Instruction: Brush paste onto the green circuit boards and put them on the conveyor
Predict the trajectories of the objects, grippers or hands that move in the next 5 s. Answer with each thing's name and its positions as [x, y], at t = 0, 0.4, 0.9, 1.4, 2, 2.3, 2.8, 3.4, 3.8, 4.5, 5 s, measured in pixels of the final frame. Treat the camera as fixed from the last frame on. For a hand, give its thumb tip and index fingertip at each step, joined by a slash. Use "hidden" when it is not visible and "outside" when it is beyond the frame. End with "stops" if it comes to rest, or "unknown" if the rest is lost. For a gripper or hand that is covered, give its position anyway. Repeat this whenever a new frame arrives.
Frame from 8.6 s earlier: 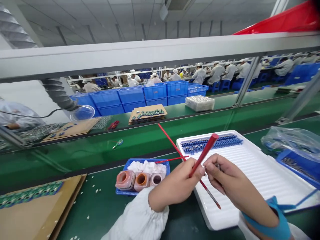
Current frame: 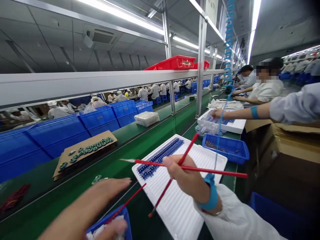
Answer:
pair of red paintbrushes: [181, 167] [181, 201] [184, 184] [170, 166] [87, 176] [82, 177] [60, 175] [5, 193] [13, 196] [21, 199] [28, 197]
bunch of small metal pieces: hidden hidden hidden [163, 179] [173, 174] [170, 178] [173, 182] hidden hidden hidden hidden
left hand: [115, 211]/[124, 183] [175, 209]/[173, 230] [151, 194]/[153, 187] [150, 176]/[155, 165] [104, 174]/[122, 161] [100, 189]/[118, 166] [86, 177]/[104, 159] [52, 190]/[66, 172] [52, 196]/[65, 176] [52, 199]/[68, 179] [58, 197]/[72, 178]
right hand: [164, 159]/[176, 178] [152, 205]/[172, 215] [159, 175]/[166, 195] [140, 193]/[149, 186] [165, 173]/[160, 168] [165, 182]/[157, 173] [166, 177]/[165, 182] [160, 164]/[165, 168] [163, 157]/[162, 160] [161, 158]/[162, 158] [161, 161]/[162, 163]

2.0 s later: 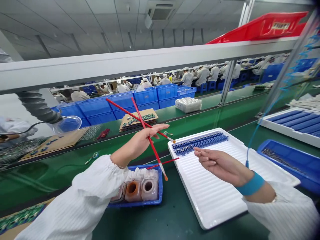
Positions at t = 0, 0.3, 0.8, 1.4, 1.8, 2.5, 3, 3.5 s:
pair of red paintbrushes: [146, 130] [143, 129] [133, 123] [112, 123] [112, 127] [114, 130] [116, 131] [148, 126]
bunch of small metal pieces: [209, 159] [205, 160] [206, 165] hidden hidden hidden hidden hidden
left hand: [156, 133]/[169, 128] [153, 142]/[164, 132] [146, 130]/[156, 123] [127, 131]/[133, 124] [126, 135]/[131, 127] [125, 137]/[132, 130] [128, 137]/[133, 130] [154, 140]/[166, 138]
right hand: [201, 154]/[196, 148] [199, 161]/[193, 151] [200, 159]/[197, 162] [195, 147]/[199, 152] [198, 142]/[196, 144] [196, 142]/[196, 143] [195, 145]/[195, 147] [188, 128]/[195, 137]

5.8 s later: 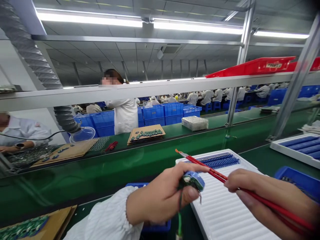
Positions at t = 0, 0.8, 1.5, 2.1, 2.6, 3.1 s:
pair of red paintbrushes: hidden [252, 206] [221, 180] [231, 192] [205, 193] [182, 195]
green circuit board with wires: [193, 180] [199, 182] [180, 161] [187, 177] [174, 188] hidden
left hand: [196, 191]/[202, 178] [207, 190]/[202, 184] [184, 163]/[190, 155] [194, 182]/[194, 186] [168, 192]/[177, 190] [166, 218]/[168, 212]

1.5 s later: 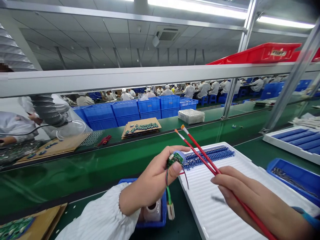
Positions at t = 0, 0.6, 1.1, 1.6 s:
pair of red paintbrushes: [222, 180] [233, 193] [204, 194] [179, 195]
green circuit board with wires: [177, 159] [184, 176] [165, 188] hidden
left hand: [182, 163]/[189, 153] [192, 183]/[192, 185] [163, 194]/[173, 190] [161, 220]/[163, 213]
right hand: [221, 189]/[211, 187] [203, 183]/[202, 192] unknown

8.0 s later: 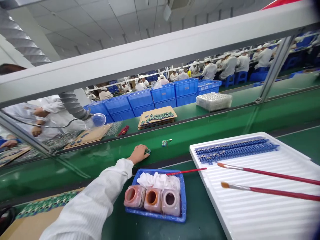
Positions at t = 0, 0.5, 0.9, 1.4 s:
pair of red paintbrushes: hidden hidden [285, 174] [244, 179]
green circuit board with wires: [147, 151] [160, 165] [206, 215] [211, 222]
left hand: [150, 153]/[148, 150] [166, 148]/[167, 147] [260, 235]/[264, 234] [253, 239]/[278, 234]

